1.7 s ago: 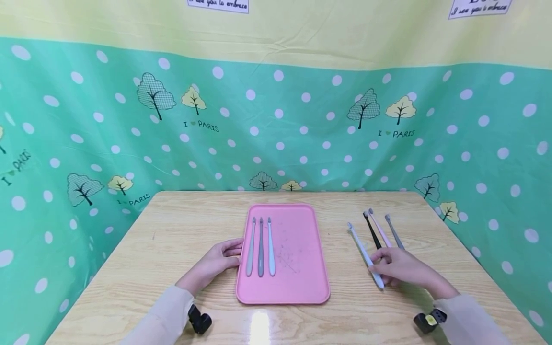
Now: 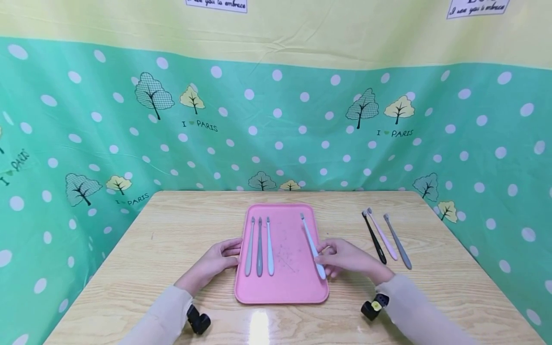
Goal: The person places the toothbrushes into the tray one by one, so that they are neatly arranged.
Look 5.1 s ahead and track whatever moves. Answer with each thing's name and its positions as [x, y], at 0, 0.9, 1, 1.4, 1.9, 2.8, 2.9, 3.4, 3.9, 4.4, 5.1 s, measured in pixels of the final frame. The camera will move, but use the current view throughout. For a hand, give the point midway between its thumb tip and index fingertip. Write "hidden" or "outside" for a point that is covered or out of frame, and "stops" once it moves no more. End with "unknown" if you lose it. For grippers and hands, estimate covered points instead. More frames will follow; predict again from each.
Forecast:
light blue toothbrush: [313, 247] [289, 246] [287, 246] [283, 248] stops
right hand: [314, 259] [287, 258] [286, 258] [280, 259] [278, 259] [277, 255] [277, 255] [277, 254] [277, 254] [286, 250] [304, 253]

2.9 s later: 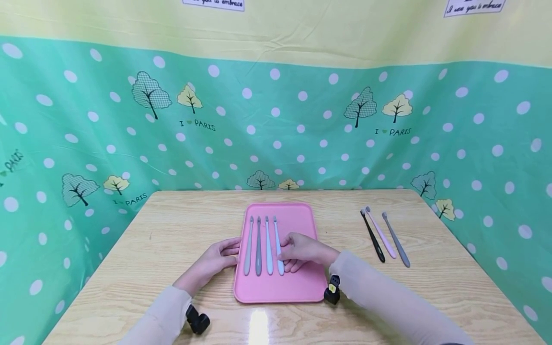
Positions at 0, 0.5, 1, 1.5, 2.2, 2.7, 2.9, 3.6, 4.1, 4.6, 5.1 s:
right hand: [276, 254] [276, 254] [276, 253] [285, 249] [302, 252] [317, 251] [323, 248] [354, 239] [372, 239] [376, 243] [375, 246]

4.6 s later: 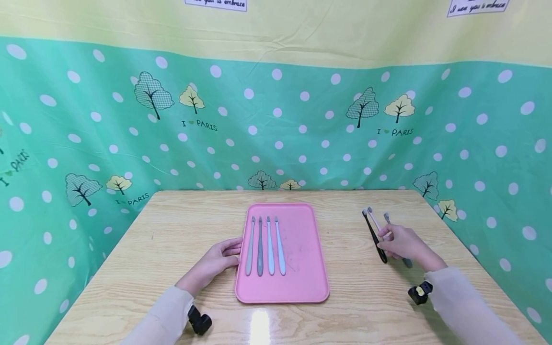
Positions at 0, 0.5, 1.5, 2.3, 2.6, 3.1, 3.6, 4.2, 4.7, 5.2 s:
black toothbrush: [374, 237] [374, 237] [366, 237] [351, 237] [341, 235] [322, 235] [305, 238] [292, 241] [289, 243] [288, 246]
right hand: [378, 244] [376, 247] [368, 249] [351, 249] [342, 247] [321, 246] [305, 252] [291, 256] [286, 258] [285, 257]

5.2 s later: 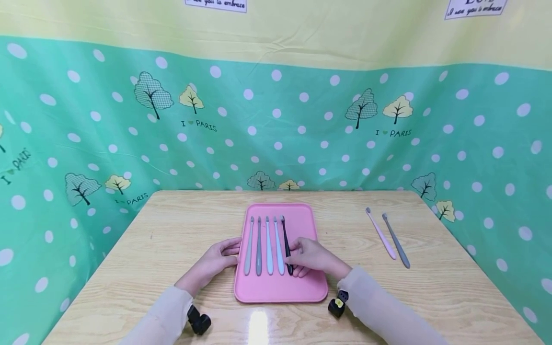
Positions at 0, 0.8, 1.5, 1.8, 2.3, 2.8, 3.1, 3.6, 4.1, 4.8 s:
right hand: [284, 257] [285, 254] [285, 253] [286, 252] [294, 249] [310, 250] [322, 249] [350, 244] [374, 241] [388, 241]

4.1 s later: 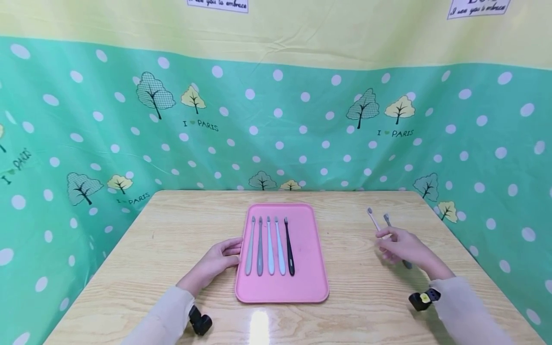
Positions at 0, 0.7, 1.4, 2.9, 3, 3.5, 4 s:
right hand: [376, 241] [390, 241] [387, 244] [383, 247] [383, 246] [381, 245] [373, 245]

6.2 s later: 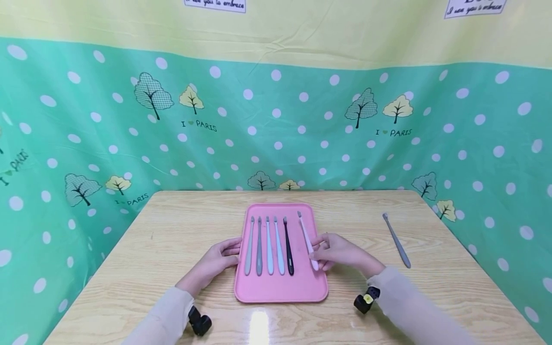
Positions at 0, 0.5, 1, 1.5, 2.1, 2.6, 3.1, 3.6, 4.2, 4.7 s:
pink toothbrush: [308, 241] [300, 245] stops
right hand: [309, 253] [300, 256] [296, 257] [295, 256] [296, 255] [296, 254] [300, 254] [313, 253] [342, 248] [369, 243]

